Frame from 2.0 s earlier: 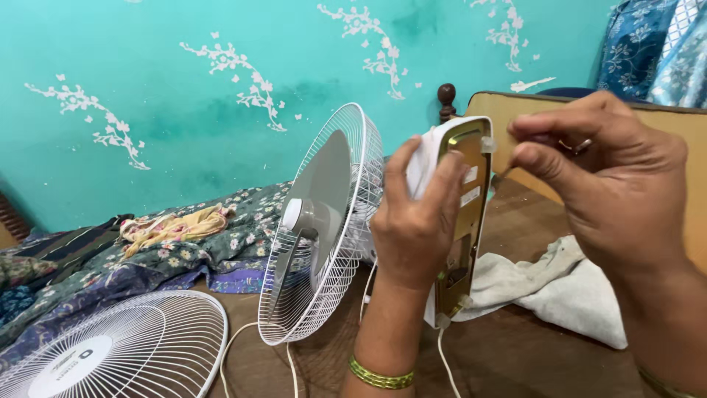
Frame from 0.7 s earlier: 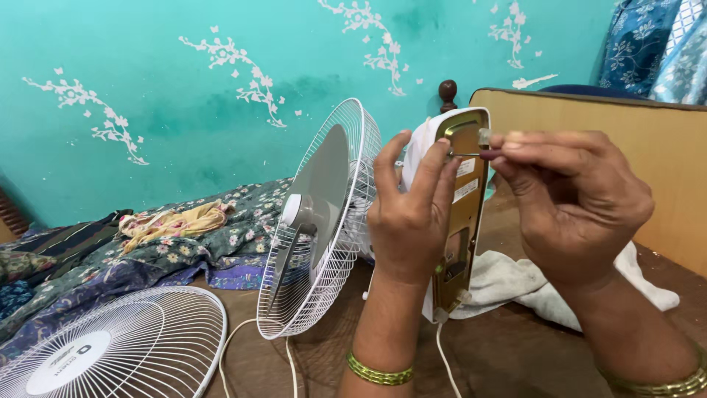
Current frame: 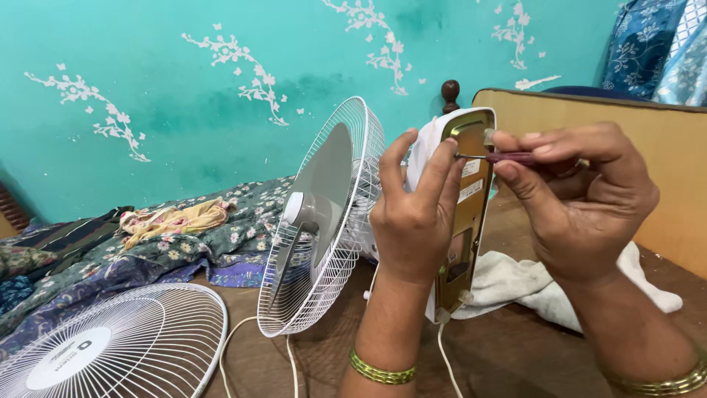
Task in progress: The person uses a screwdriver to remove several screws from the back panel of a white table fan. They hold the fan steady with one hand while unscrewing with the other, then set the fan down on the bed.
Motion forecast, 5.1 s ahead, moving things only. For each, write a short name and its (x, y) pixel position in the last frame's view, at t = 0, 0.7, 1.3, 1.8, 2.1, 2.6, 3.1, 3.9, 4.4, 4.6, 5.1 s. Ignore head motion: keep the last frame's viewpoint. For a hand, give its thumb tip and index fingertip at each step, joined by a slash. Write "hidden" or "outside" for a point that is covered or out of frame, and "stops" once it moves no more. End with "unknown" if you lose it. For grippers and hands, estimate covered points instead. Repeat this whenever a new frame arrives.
white table fan: (367, 221) (367, 221) (369, 222) (371, 224) (372, 223) (375, 224) (377, 226) stops
small purple-handled screwdriver: (504, 157) (503, 147) (588, 144) hidden hidden hidden hidden hidden hidden hidden hidden
translucent rubber foot with screw: (456, 157) (456, 157) (464, 161) (470, 164) (473, 164) (474, 164) (479, 169) (490, 172) (492, 178) (495, 179) (507, 173)
left hand: (460, 163)/(450, 137) (462, 164)/(450, 140) (466, 163)/(454, 141) (468, 174)/(461, 149) (468, 172)/(463, 147) (471, 173)/(465, 153) (492, 179)/(466, 158) (504, 184)/(483, 159) (504, 187)/(481, 159) (507, 189)/(483, 165) (492, 184)/(428, 151)
right hand: (509, 168)/(545, 151) (518, 145)/(542, 136) (558, 131)/(557, 118) (474, 164)/(482, 148) (484, 163)/(485, 155) (477, 170)/(489, 158) (527, 147)/(526, 133) (511, 169)/(500, 155) (501, 197)/(490, 158) (491, 190)/(491, 154) (492, 183)/(504, 155)

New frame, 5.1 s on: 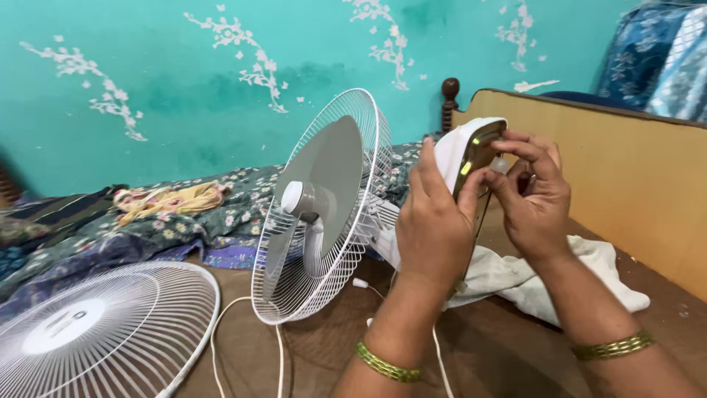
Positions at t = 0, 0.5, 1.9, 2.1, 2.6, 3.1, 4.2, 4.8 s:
white table fan: (373, 214) (351, 212) (375, 210) stops
translucent rubber foot with screw: (499, 165) (501, 167) (624, 234) (634, 230) (632, 248) (672, 253) hidden hidden
white cloth: (528, 279) (528, 279) (528, 279) (528, 279) (528, 279) (528, 268) (517, 244) (517, 244)
left hand: (484, 174)/(426, 139) (427, 200)/(377, 183) (628, 246)/(611, 254) (633, 239)/(633, 234) (633, 256)/(629, 254) (541, 243)/(536, 237) (594, 248)/(592, 218) (465, 247)/(459, 167)
right hand: (484, 174)/(498, 148) (490, 167)/(489, 153) (625, 246)/(626, 220) (641, 242)/(639, 215) (641, 260)/(645, 247) (670, 263)/(679, 248) (603, 244)/(581, 223) (536, 169)/(535, 158)

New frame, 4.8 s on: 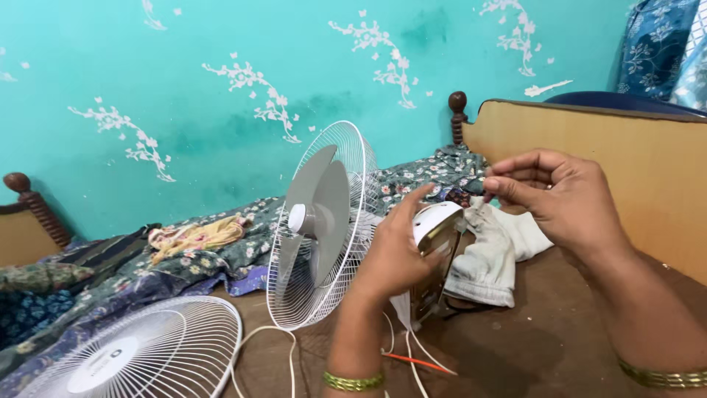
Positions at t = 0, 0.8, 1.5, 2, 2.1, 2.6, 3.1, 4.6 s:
white table fan: (362, 232) (362, 230) (345, 223) (331, 220) (332, 217) (334, 218) (333, 217) (338, 221)
small purple-handled screwdriver: (488, 182) (486, 192) (455, 173) (424, 154) (423, 159) (434, 163) (444, 165) (434, 160)
left hand: (442, 253)/(429, 178) (429, 265)/(416, 239) (380, 191)/(381, 188) (361, 174)/(358, 178) (362, 173)/(360, 176) (364, 174)/(362, 179) (369, 174)/(362, 175) (384, 173)/(369, 176)
right hand: (496, 175)/(497, 165) (493, 208)/(487, 209) (474, 153)/(473, 142) (429, 162)/(434, 148) (430, 164)/(436, 151) (442, 164)/(446, 155) (448, 162)/(452, 187) (438, 175)/(457, 171)

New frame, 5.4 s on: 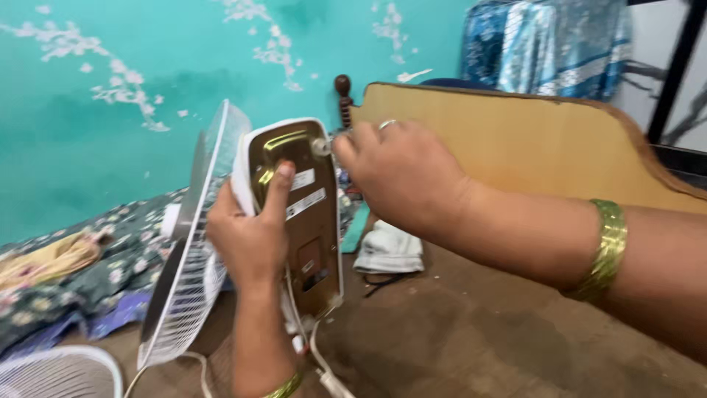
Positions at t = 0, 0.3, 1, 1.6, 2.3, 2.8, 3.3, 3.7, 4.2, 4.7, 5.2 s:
small purple-handled screwdriver: (337, 144) (339, 154) (339, 149) (347, 152) (357, 156) (355, 154) (353, 153) (353, 157) (351, 148) (348, 149) (356, 151)
right hand: (367, 170)/(361, 151) (353, 155)/(347, 176) (348, 164)/(350, 169) (352, 163)/(344, 142) (357, 157)/(353, 184) (373, 146)/(378, 138) (361, 155)/(353, 177) (358, 150)/(351, 175) (345, 150)/(351, 152) (353, 143)/(354, 154) (366, 159)/(372, 170)

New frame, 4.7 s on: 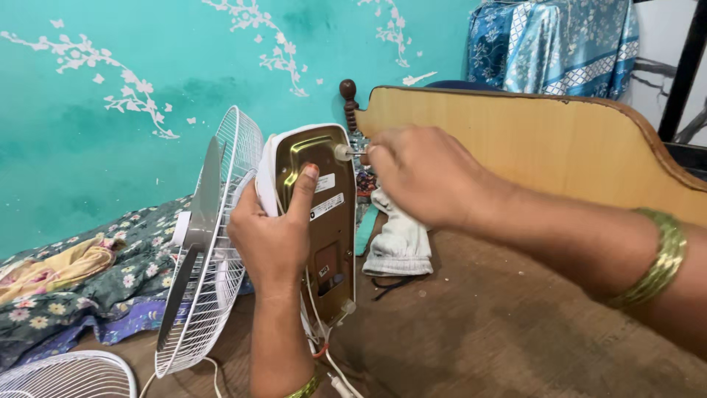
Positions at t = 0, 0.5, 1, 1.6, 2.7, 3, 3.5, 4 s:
right hand: (373, 146)/(373, 158) (386, 162)/(391, 173) (376, 153)/(389, 155) (387, 152)/(383, 172) (375, 150)/(377, 147) (386, 174)/(378, 152) (368, 156)/(373, 185) (379, 163)/(388, 151)

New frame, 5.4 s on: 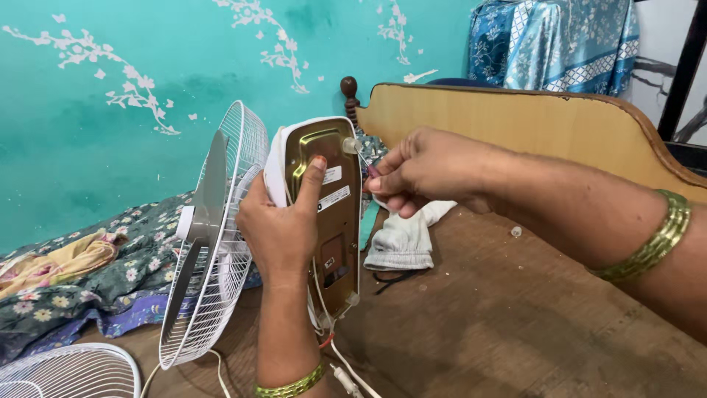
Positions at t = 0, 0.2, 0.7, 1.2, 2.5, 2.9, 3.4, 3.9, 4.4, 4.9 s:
small purple-handled screwdriver: (372, 171) (376, 162) (372, 145) (376, 139) (378, 139) (378, 142) (387, 148) (369, 146) (378, 149) (383, 134)
right hand: (373, 187)/(373, 196) (372, 170)/(372, 186) (401, 157)/(381, 139) (383, 145)/(379, 135) (387, 147)/(393, 128) (386, 146)/(388, 103) (392, 141)/(392, 167) (391, 173)/(367, 144) (383, 152)/(392, 162) (380, 146)/(395, 136)

